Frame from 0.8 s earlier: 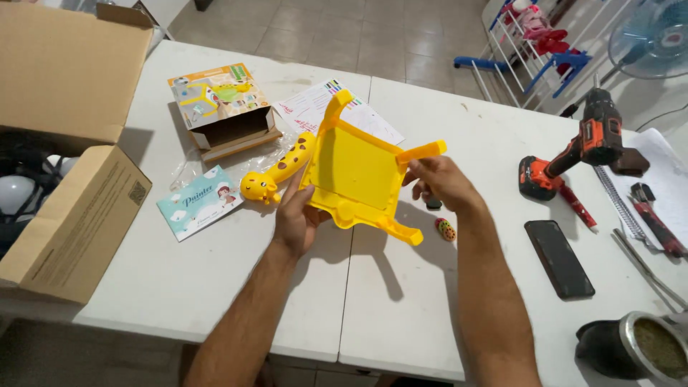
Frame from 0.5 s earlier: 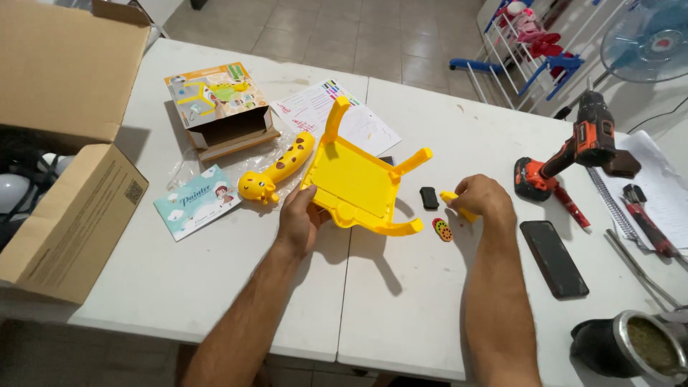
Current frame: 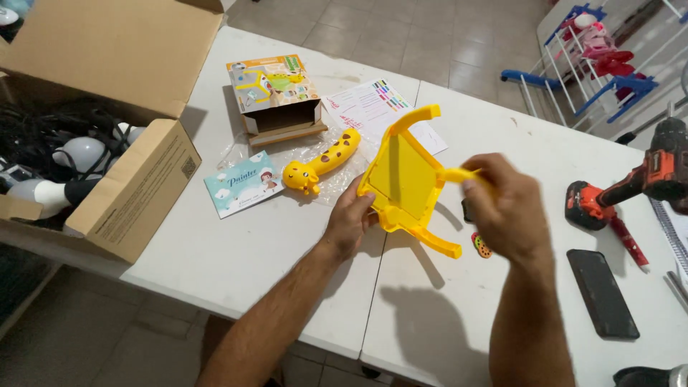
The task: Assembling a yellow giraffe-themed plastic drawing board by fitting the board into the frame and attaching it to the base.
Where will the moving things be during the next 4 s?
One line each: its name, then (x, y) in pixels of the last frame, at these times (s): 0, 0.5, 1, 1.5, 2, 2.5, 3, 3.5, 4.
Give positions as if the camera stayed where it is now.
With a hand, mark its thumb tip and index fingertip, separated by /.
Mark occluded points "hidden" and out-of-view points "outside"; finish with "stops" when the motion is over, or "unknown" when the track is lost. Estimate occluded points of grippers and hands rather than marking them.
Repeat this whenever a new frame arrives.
yellow plastic drawing board table: (404, 181) (400, 164) (396, 162) (399, 164) (400, 156) (440, 176) (447, 194) (447, 192) (442, 226)
yellow plastic table leg: (486, 188) (387, 197) (380, 199) (373, 199) (330, 186) (367, 208) (369, 228) (369, 234) hidden
left hand: (375, 193)/(378, 169) (384, 202)/(379, 162) (377, 205)/(370, 166) (381, 206)/(377, 173) (355, 183)/(348, 159) (363, 213)/(387, 170) (380, 197)/(388, 182) (381, 198)/(390, 188) (380, 198)/(389, 180)
right hand: (466, 185)/(462, 165) (399, 207)/(389, 186) (390, 209)/(383, 198) (386, 208)/(373, 199) (585, 152)/(572, 157) (491, 203)/(485, 206) (495, 220)/(496, 234) (499, 223)/(496, 235) (504, 242)/(500, 227)

